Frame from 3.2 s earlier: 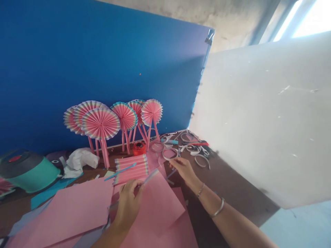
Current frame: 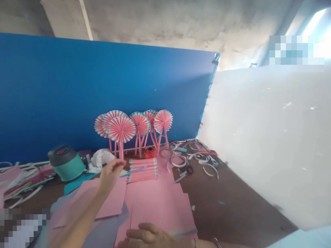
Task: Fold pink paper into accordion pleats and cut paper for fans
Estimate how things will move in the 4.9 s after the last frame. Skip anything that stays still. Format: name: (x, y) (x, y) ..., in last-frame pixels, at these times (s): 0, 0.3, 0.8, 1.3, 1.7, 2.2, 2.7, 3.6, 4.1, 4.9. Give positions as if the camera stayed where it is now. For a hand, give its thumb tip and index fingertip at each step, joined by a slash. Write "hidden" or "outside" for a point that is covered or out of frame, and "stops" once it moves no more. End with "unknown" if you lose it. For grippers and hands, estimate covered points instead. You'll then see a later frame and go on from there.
pink paper sheet with striped border: (160, 212) (161, 216) (164, 218) stops
thin roll of white tape: (178, 161) (178, 161) (171, 161) (175, 155) (184, 155) (189, 150) (196, 148) (203, 148) (195, 155) (178, 172)
black-handled scissors: (188, 168) (185, 169) (178, 170) (174, 172) (179, 170) (180, 160) (177, 152) (178, 156) (171, 160) (171, 160)
left hand: (122, 166)/(122, 163) (150, 225)/(158, 213) (153, 223)/(158, 223) (161, 193)/(168, 184) (183, 180)/(181, 171) (185, 177)/(183, 173) (178, 164)/(180, 154) (178, 167)/(181, 161) (176, 167)/(175, 168) (149, 183)/(144, 188)
right hand: outside (180, 167)/(174, 163) (172, 167)/(172, 169) (181, 156)/(177, 160) (191, 154)/(186, 155) (196, 154)/(191, 154) (208, 149)/(204, 149) (214, 148)/(214, 148) (205, 154)/(204, 157) (182, 163)/(182, 169)

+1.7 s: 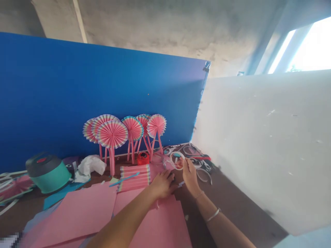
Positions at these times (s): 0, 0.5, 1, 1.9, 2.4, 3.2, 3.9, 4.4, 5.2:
thin roll of white tape: (177, 161) (181, 155) (189, 153) (195, 153) (188, 161) (170, 179) (176, 185) stops
black-handled scissors: (172, 176) (173, 166) (170, 157) (171, 162) (164, 166) stops
left hand: (177, 187)/(174, 176) (178, 184)/(176, 179) (171, 169)/(173, 159) (171, 173)/(174, 166) (169, 174)/(168, 175) (140, 193)/(135, 198) (128, 199)/(124, 203) (126, 203)/(124, 201) (122, 204)/(123, 199)
right hand: (184, 159)/(179, 160) (189, 159)/(184, 159) (200, 154)/(196, 154) (206, 153)/(206, 152) (197, 159)/(197, 162) (175, 169)/(175, 175) (178, 188)/(181, 195) (181, 193)/(179, 194) (180, 190)/(179, 192)

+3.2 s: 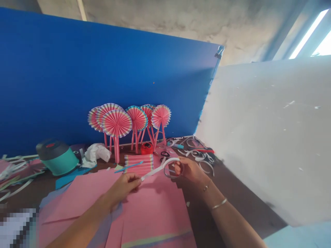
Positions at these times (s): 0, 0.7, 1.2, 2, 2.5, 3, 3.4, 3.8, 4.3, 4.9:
thin roll of white tape: (173, 168) (179, 175) (180, 174) (180, 173) (181, 173) stops
left hand: (144, 179)/(139, 184) (133, 184)/(128, 188) (131, 188)/(128, 187) (126, 189)/(127, 185) (124, 190)/(129, 187) (124, 190)/(129, 188) (125, 190)/(128, 189) (125, 192)/(127, 191) (125, 194)/(127, 192) (123, 194)/(127, 190)
right hand: (178, 160)/(178, 165) (180, 177)/(183, 184) (183, 182)/(181, 183) (182, 179)/(181, 181) (182, 180)/(181, 181) (183, 180)/(181, 182) (183, 181)/(183, 184) stops

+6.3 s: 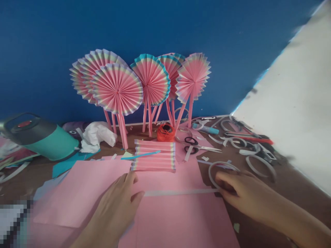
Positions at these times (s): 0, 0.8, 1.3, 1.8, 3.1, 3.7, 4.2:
left hand: (136, 191)/(137, 186) (150, 219)/(164, 203) (142, 218)/(159, 201) (147, 216)/(159, 201) (152, 215)/(166, 196) (151, 220)/(167, 195) (147, 213)/(171, 191)
right hand: (223, 187)/(226, 192) (231, 185)/(233, 191) (234, 190)/(231, 195) (238, 199)/(241, 205) (240, 201)/(236, 203) (240, 201)/(228, 198) (239, 201)/(225, 194)

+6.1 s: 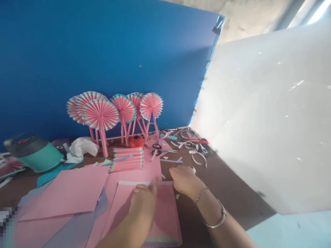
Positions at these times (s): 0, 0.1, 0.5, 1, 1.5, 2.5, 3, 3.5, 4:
pink paper sheet with striped border: (147, 212) (153, 214) (150, 208) (148, 203) (147, 206) stops
black-handled scissors: (159, 150) (159, 150) (159, 150) (159, 150) (157, 149) (172, 146) (173, 148) (174, 150) (174, 150)
left hand: (143, 197)/(154, 179) (145, 187)/(149, 175) (162, 178)/(162, 177) (155, 173)/(155, 177) (157, 177)/(152, 181) (164, 175)/(161, 180) (161, 176)/(160, 181) (155, 175)/(156, 179) (153, 173)/(155, 178)
right hand: (180, 181)/(174, 179) (178, 178)/(173, 177) (169, 171)/(164, 169) (166, 169)/(159, 164) (161, 151)/(157, 146) (170, 149)/(173, 145) (168, 158)/(163, 158) (162, 173)/(158, 174) (161, 172)/(159, 174)

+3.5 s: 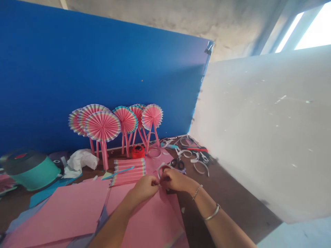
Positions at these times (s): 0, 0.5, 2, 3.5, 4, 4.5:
pink paper sheet with striped border: (152, 222) (151, 223) (153, 215) (152, 218) (153, 214) (153, 213)
thin roll of white tape: (166, 174) (166, 174) (170, 168) (174, 163) stops
left hand: (157, 187)/(159, 191) (156, 186)/(158, 191) (159, 178)/(159, 178) (126, 219)/(130, 203) (118, 211)/(126, 196) (76, 241)/(100, 201)
right hand: (164, 185)/(161, 186) (164, 184)/(162, 186) (168, 168)/(164, 171) (167, 184)/(162, 186) (168, 181)/(162, 183) (163, 175)/(161, 176)

